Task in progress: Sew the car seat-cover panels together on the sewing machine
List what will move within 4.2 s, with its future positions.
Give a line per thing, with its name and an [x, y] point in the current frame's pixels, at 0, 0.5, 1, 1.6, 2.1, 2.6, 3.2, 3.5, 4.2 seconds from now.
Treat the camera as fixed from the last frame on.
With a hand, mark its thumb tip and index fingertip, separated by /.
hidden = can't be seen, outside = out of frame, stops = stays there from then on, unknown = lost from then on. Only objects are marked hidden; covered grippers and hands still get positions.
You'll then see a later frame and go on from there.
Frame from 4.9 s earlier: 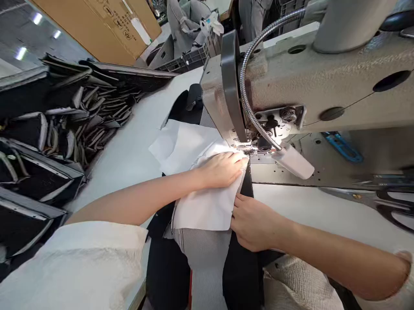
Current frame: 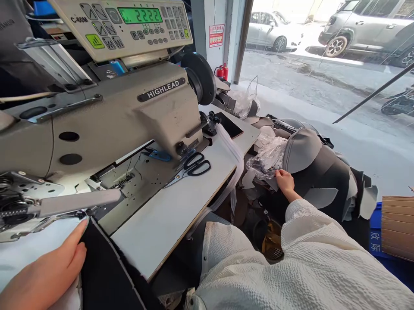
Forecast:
black and gray seat cover with orange stripe and white flaps: hidden [66, 282] outside outside outside outside outside outside outside
thin black strip with white fabric edge: hidden hidden [250, 157] [153, 260] [136, 290] [139, 307] outside [143, 308] hidden
right hand: [278, 170]/[277, 171] [271, 161]/[271, 161] [226, 204]/[229, 212] [127, 220]/[108, 225] [126, 281]/[101, 259] [116, 275]/[98, 260] [119, 275]/[99, 257] [117, 271]/[106, 255] [119, 266]/[94, 279]

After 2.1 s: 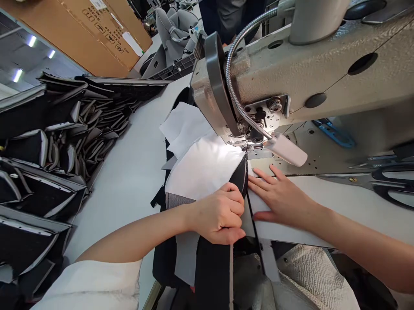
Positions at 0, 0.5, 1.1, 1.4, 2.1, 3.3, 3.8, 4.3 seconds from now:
black and gray seat cover with orange stripe and white flaps: [204, 189] [207, 198] [208, 197] [208, 199] [206, 204] [203, 197] [205, 192] [208, 198]
thin black strip with white fabric edge: [257, 231] [252, 241] [251, 248] [255, 247] hidden hidden hidden hidden
left hand: [244, 233]/[222, 230] [233, 174]/[232, 164] [231, 167]/[242, 157] [234, 178]/[240, 156] [229, 183]/[239, 158] [226, 171]/[242, 159] [235, 167]/[244, 154] [230, 179]/[244, 165]
right hand: [252, 215]/[245, 184] [245, 201]/[240, 180] [246, 202]/[241, 179] [247, 200]/[244, 181] [251, 199]/[238, 192] [226, 205]/[223, 196] [243, 191]/[233, 179] [249, 225]/[232, 201]

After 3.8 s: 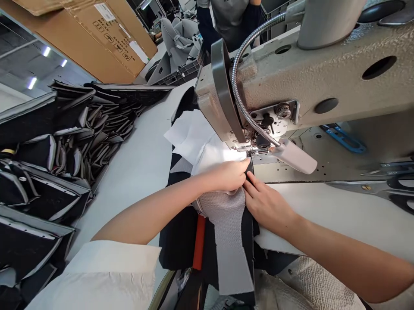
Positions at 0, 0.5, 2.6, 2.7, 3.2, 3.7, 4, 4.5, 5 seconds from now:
black and gray seat cover with orange stripe and white flaps: [208, 198] [211, 204] [206, 188] [211, 192] [212, 193] [214, 187] [211, 184] [209, 183] [206, 178]
left hand: [239, 173]/[248, 159] [235, 185]/[249, 170] [220, 142]/[216, 131] [218, 150]/[215, 136] [238, 176]/[238, 174] [243, 168]/[244, 168] [241, 164]/[238, 175] [241, 172]/[243, 177] [240, 168]/[241, 172]
right hand: [247, 197]/[237, 184] [254, 233]/[236, 207] [254, 198]/[236, 187] [250, 196]/[236, 185] [262, 205]/[255, 196] [235, 221]/[235, 230] [258, 199]/[250, 196] [261, 199]/[246, 192] [259, 195]/[243, 187]

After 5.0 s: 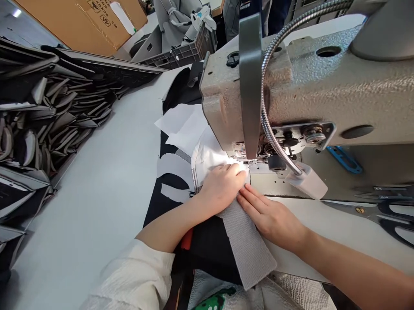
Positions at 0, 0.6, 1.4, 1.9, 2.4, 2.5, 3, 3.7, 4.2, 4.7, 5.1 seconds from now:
black and gray seat cover with orange stripe and white flaps: [199, 185] [199, 178] [201, 184] [199, 183] [200, 178] [201, 178] [198, 168] [197, 164] [195, 161] [197, 155] [198, 149]
left hand: [238, 177]/[238, 181] [231, 187]/[245, 177] [234, 180]/[231, 181] [242, 188]/[243, 183] [241, 190]/[243, 184] [240, 194]/[246, 185] [243, 184]/[251, 178] [237, 186]/[249, 177] [235, 182]/[251, 179] [241, 185]/[245, 183] [240, 180]/[247, 178]
right hand: [257, 210]/[239, 199] [256, 208]/[254, 209] [246, 219]/[239, 206] [240, 234]/[230, 231] [209, 233]/[195, 222] [220, 229]/[205, 218] [222, 232]/[207, 222] [233, 226]/[221, 210] [236, 217]/[225, 203] [231, 222]/[218, 213] [236, 211]/[223, 200]

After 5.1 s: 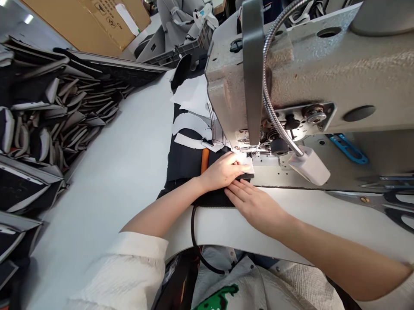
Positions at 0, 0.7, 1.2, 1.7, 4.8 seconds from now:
black and gray seat cover with orange stripe and white flaps: [202, 142] [200, 141] [199, 129] [195, 124] [147, 228]
left hand: [243, 172]/[250, 171] [244, 175]/[250, 174] [244, 157]/[245, 160] [243, 158]/[246, 159] unknown
right hand: [239, 202]/[226, 192] [219, 207]/[212, 192] [217, 201]/[216, 179] [219, 200]/[216, 180] [215, 208]/[208, 204]

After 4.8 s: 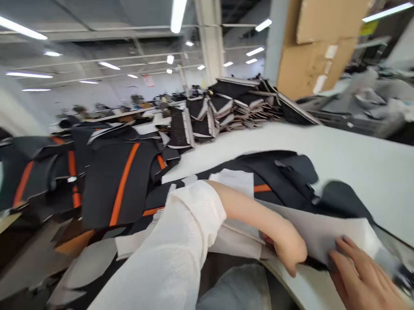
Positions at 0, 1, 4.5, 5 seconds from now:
black and gray seat cover with orange stripe and white flaps: [249, 207] [289, 202] [317, 216] [314, 221]
right hand: [328, 266]/[321, 253] outside/[369, 288] unknown

